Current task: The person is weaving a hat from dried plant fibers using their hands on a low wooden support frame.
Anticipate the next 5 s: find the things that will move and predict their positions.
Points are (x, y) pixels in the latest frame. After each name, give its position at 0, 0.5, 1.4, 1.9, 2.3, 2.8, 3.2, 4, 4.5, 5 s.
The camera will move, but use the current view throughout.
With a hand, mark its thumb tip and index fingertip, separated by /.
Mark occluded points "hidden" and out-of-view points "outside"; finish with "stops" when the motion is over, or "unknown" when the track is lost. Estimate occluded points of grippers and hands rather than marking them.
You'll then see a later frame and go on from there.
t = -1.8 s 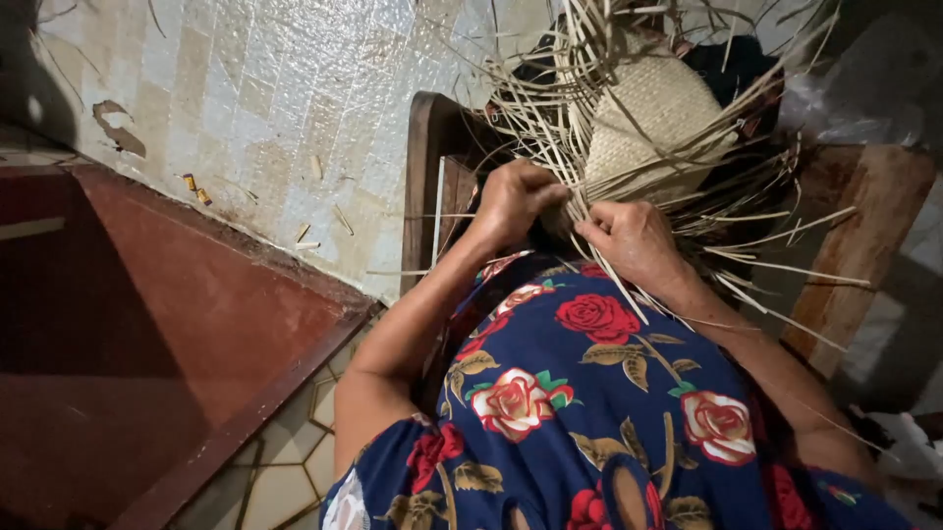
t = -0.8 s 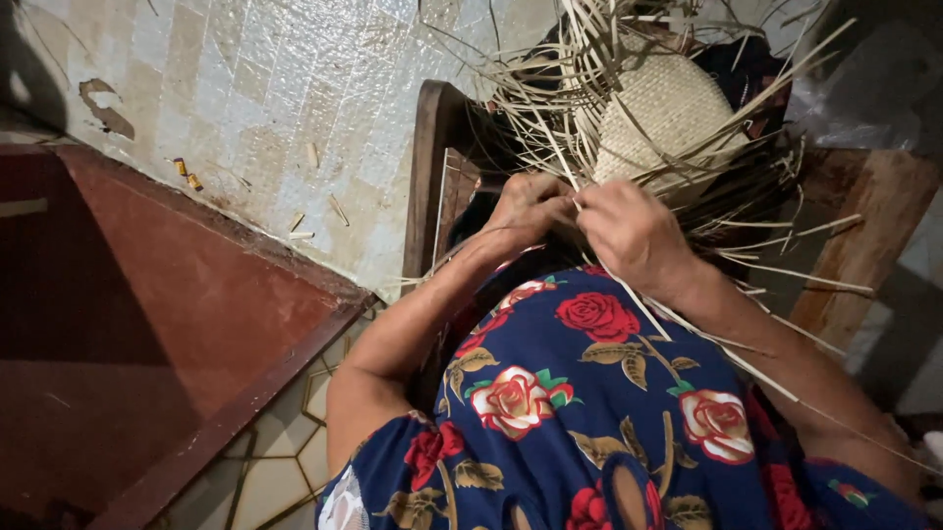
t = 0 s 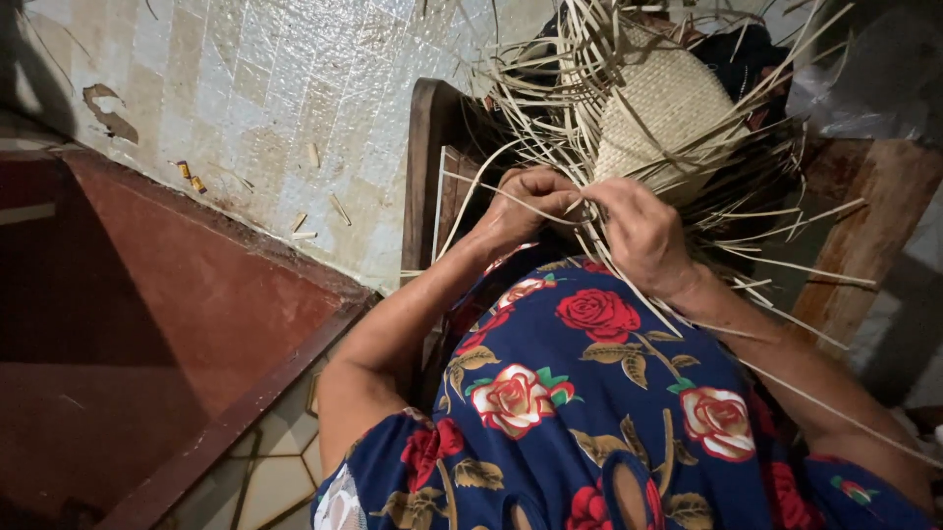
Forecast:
partly woven straw hat: (659, 118) (658, 118) (664, 117) (669, 113) (665, 106) (665, 100) (664, 98) (664, 104) (658, 111) (657, 112)
left hand: (586, 203)/(588, 199) (584, 197)/(583, 198) (575, 179)/(581, 186) (592, 197)/(593, 180) (572, 167)/(574, 166) (565, 164)/(565, 163) (577, 186)/(568, 169) (576, 169)/(575, 166) (557, 170)/(548, 176) (571, 185)/(549, 196)
right hand: (617, 205)/(587, 190) (683, 114)/(678, 118) (570, 235)/(566, 235) (611, 195)/(620, 183) (599, 172)/(601, 167) (601, 156)/(598, 151) (601, 151)/(602, 148) (590, 164)/(595, 156) (591, 214)/(607, 213) (593, 215)/(608, 217)

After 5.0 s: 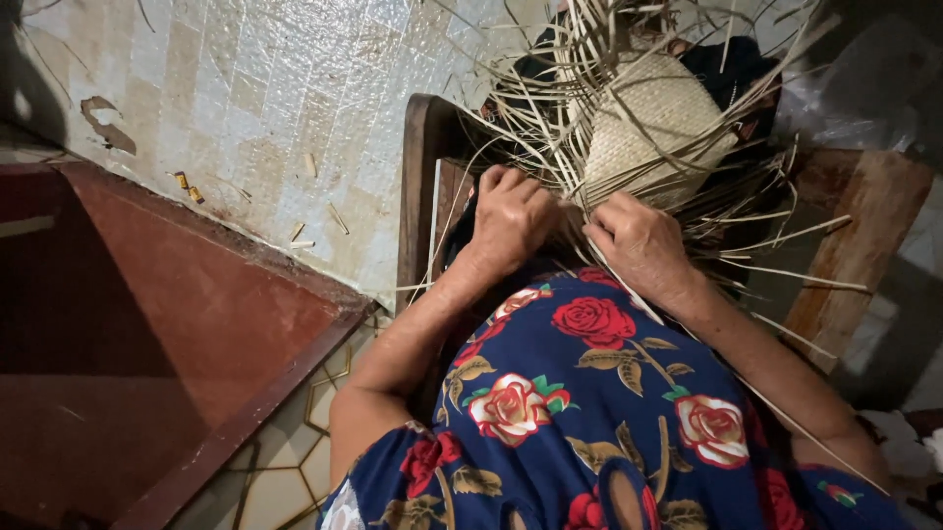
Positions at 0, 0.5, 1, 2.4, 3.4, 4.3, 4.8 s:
left hand: (564, 200)/(543, 210) (579, 245)/(547, 240) (503, 203)/(493, 199) (562, 218)/(563, 210) (554, 218)/(567, 202) (564, 206)/(560, 210) (573, 205)/(570, 203)
right hand: (587, 227)/(602, 230) (597, 238)/(603, 243) (591, 234)/(601, 236) (569, 206)/(573, 205) (566, 233)/(569, 231) (765, 75)/(779, 68) (572, 254)/(570, 252)

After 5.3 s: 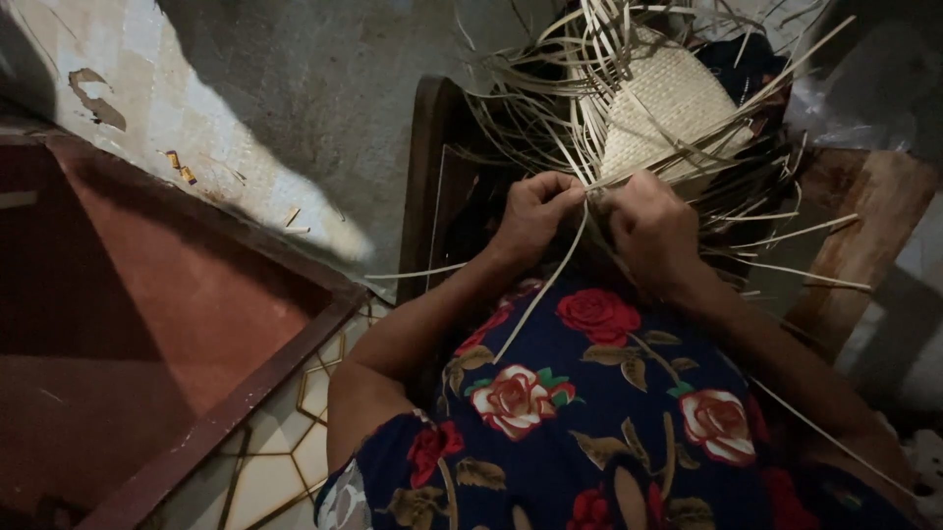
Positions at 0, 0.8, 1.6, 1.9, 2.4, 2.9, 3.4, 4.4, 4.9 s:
right hand: (613, 206)/(607, 209) (597, 217)/(602, 211) (584, 182)/(584, 165) (587, 217)/(593, 213) (602, 210)/(609, 217) (614, 175)/(612, 150) (582, 214)/(619, 227) (596, 176)/(614, 176) (733, 264)/(694, 287)

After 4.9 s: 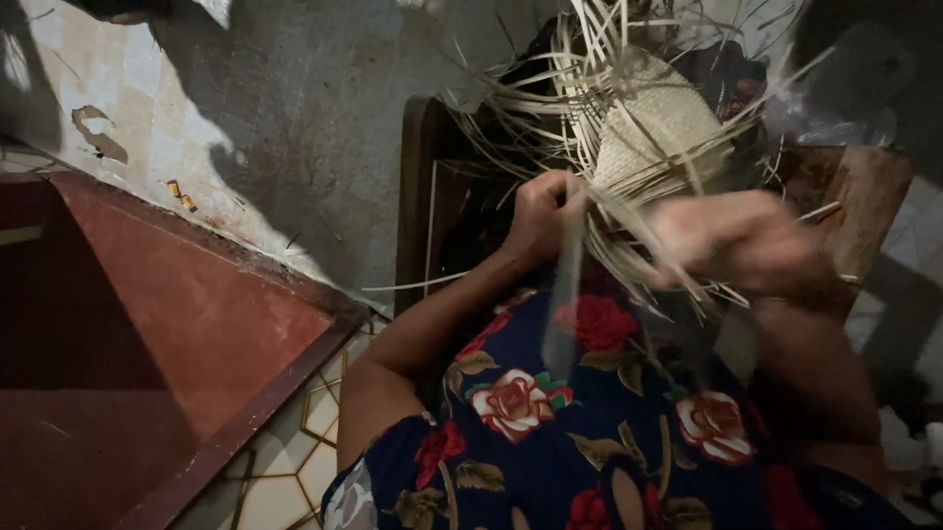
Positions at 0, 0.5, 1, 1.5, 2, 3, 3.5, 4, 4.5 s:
partly woven straw hat: (651, 131) (644, 137) (651, 125) (655, 126) (647, 108) (646, 120) (636, 119) stops
left hand: (581, 195)/(580, 205) (580, 186)/(574, 188) (590, 186)/(573, 192) (596, 201)/(578, 210) (589, 186)/(563, 207) (576, 174)/(569, 182) (590, 251)/(581, 265) (566, 215)/(562, 207) (566, 214)/(560, 217)
right hand: (706, 261)/(672, 284) (585, 242)/(607, 245) (601, 201)/(613, 203) outside (632, 103)/(623, 74) (526, 251)/(515, 253) (574, 218)/(586, 221) (572, 228)/(583, 232) (545, 189)/(545, 181)

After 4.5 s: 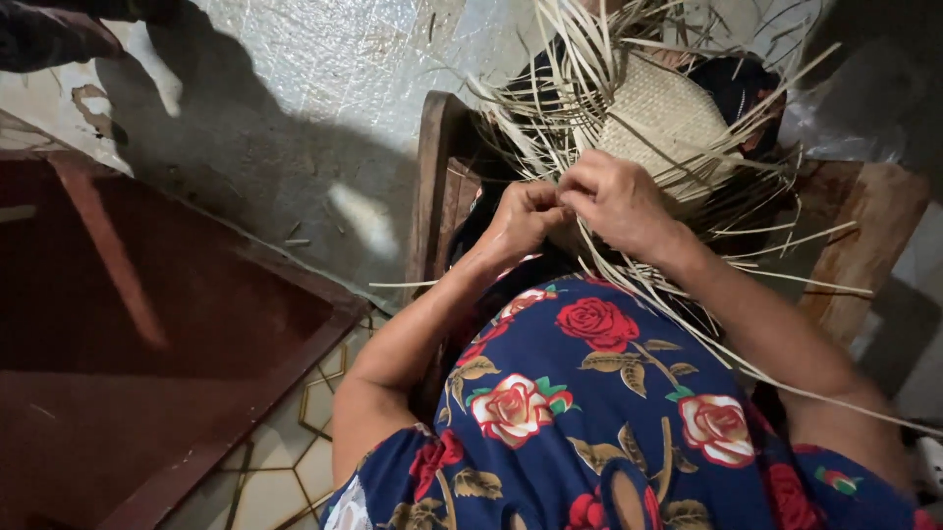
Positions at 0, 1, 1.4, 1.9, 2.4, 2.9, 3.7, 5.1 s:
left hand: (583, 223)/(576, 225) (579, 218)/(578, 211) (578, 211)/(576, 207) (578, 211)/(578, 209) (580, 210)/(579, 206) (579, 203)/(579, 207) (580, 207)/(577, 206) (587, 207)/(579, 202)
right hand: (561, 195)/(562, 187) (586, 235)/(587, 234) (575, 211)/(574, 208) (581, 239)/(587, 240) (590, 231)/(599, 223) (574, 246)/(576, 254) (595, 233)/(595, 229) (596, 188)/(582, 178)

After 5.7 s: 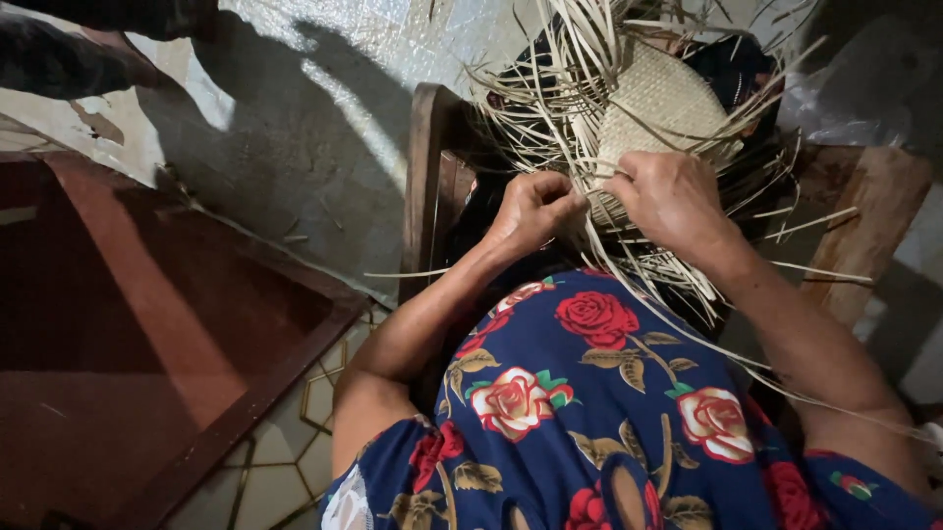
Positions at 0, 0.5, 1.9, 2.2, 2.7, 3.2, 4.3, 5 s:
left hand: (587, 209)/(581, 208) (583, 206)/(583, 202) (578, 203)/(574, 200) (581, 199)/(577, 199) (595, 200)/(588, 211) (593, 201)/(580, 205) (603, 193)/(589, 184) (590, 189)/(576, 200)
right hand: (609, 183)/(633, 193) (593, 185)/(589, 177) (596, 196)/(582, 182) (581, 193)/(585, 174) (606, 213)/(629, 233) (600, 192)/(589, 193) (600, 210)/(612, 241) (609, 218)/(604, 235)

